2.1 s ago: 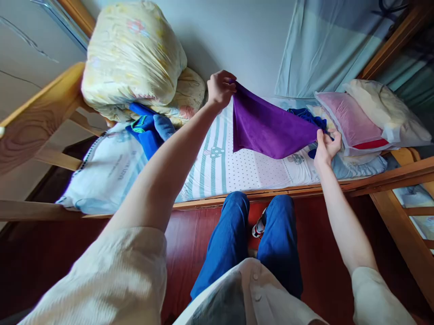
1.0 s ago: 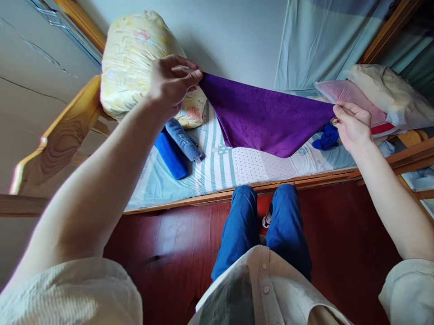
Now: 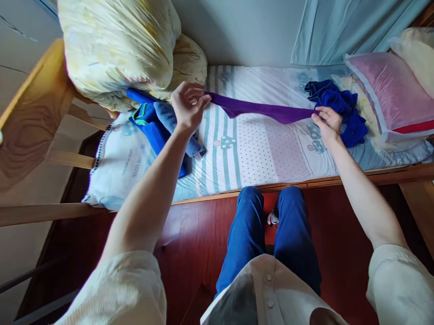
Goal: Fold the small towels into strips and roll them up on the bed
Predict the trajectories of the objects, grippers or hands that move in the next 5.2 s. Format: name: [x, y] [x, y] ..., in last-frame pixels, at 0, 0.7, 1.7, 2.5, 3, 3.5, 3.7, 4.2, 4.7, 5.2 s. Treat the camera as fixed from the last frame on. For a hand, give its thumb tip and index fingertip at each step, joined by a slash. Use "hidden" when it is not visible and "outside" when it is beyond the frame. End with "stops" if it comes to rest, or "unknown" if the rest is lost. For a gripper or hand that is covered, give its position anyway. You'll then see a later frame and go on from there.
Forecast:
purple towel: [261, 110] [259, 151] [260, 155] [258, 161] stops
left hand: [214, 96]/[207, 92] [233, 172]/[228, 169] [233, 179]/[228, 175] [231, 152]/[226, 152] [240, 132]/[236, 132] [249, 131]/[246, 131] [252, 135]/[250, 135] [254, 138]/[255, 139] [249, 135]/[252, 137] [240, 136]/[238, 136]
right hand: [310, 110]/[315, 110] [286, 170]/[292, 172] [289, 178]/[295, 179] [295, 154]/[295, 154] [283, 136]/[280, 134] [279, 134]/[280, 134] [280, 135]/[279, 134] [280, 136]/[278, 135] [279, 133]/[280, 134] [277, 134]/[279, 134]

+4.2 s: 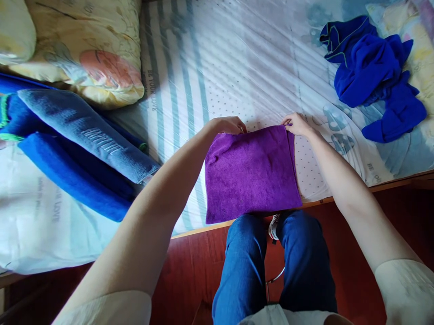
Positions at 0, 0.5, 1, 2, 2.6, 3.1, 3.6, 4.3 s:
left hand: [242, 135]/[246, 135] [234, 130]/[240, 130] [221, 132]/[218, 131] [233, 158]/[225, 141] [220, 217]/[216, 198] [211, 215]/[209, 204] [214, 219]/[208, 199] [214, 208]/[213, 202]
right hand: [283, 127]/[279, 125] [281, 123]/[283, 123] [278, 125]/[281, 124] [270, 150]/[270, 133] [290, 198]/[288, 181] [309, 204]/[307, 199] [295, 197]/[302, 198] [291, 197]/[291, 183]

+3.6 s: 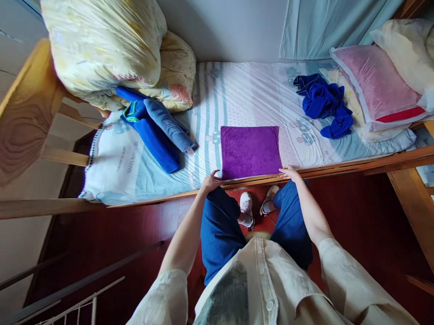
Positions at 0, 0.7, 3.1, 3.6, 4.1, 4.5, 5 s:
left hand: [224, 181]/[220, 170] [225, 172]/[224, 170] stops
right hand: [278, 169]/[282, 169] [275, 167]/[275, 160] [273, 160]/[281, 164] unknown

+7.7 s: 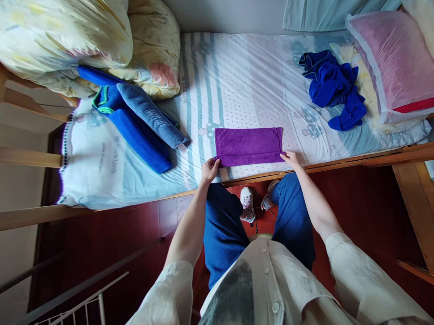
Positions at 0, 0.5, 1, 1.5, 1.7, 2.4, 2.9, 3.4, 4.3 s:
left hand: [219, 159]/[213, 166] [218, 160]/[213, 167] [219, 160]/[214, 167] [220, 162]/[216, 166] [218, 163]/[215, 159] [223, 169]/[229, 157] [221, 164]/[226, 157] [221, 160]/[219, 159] [219, 161]/[217, 164]

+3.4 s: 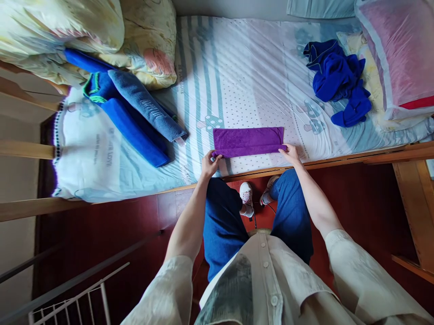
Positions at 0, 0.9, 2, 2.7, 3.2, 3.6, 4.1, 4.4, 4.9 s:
purple towel: [249, 142] [250, 147] [249, 147] [249, 146] [249, 145] [251, 150] stops
left hand: [220, 154]/[219, 153] [219, 155]/[216, 159] [220, 156]/[216, 155] [229, 160]/[229, 150] [222, 160]/[229, 149] [223, 157]/[220, 154] [219, 151]/[217, 154] stops

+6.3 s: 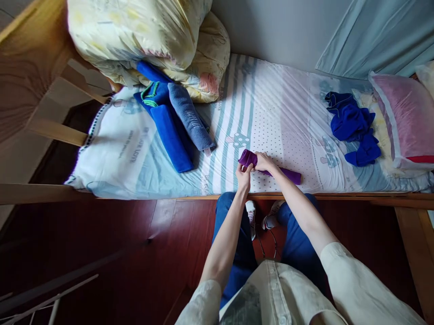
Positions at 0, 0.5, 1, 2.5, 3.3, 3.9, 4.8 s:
purple towel: [268, 168] [250, 144] [205, 119] [193, 129] [187, 129] stops
small blue towel: [364, 152] [364, 152] [364, 152] [364, 152] [364, 152] [364, 152] [373, 157]
left hand: [252, 163]/[247, 161] [250, 165]/[242, 154] [220, 156]/[211, 151] [212, 158]/[202, 152] [217, 170]/[212, 158] [269, 194]/[276, 188] [270, 191]/[276, 187]
right hand: [252, 170]/[251, 157] [233, 141]/[242, 130] [158, 111]/[184, 100] [151, 126]/[171, 111] [232, 172]/[242, 151] [335, 179]/[335, 173] [351, 167]/[351, 170]

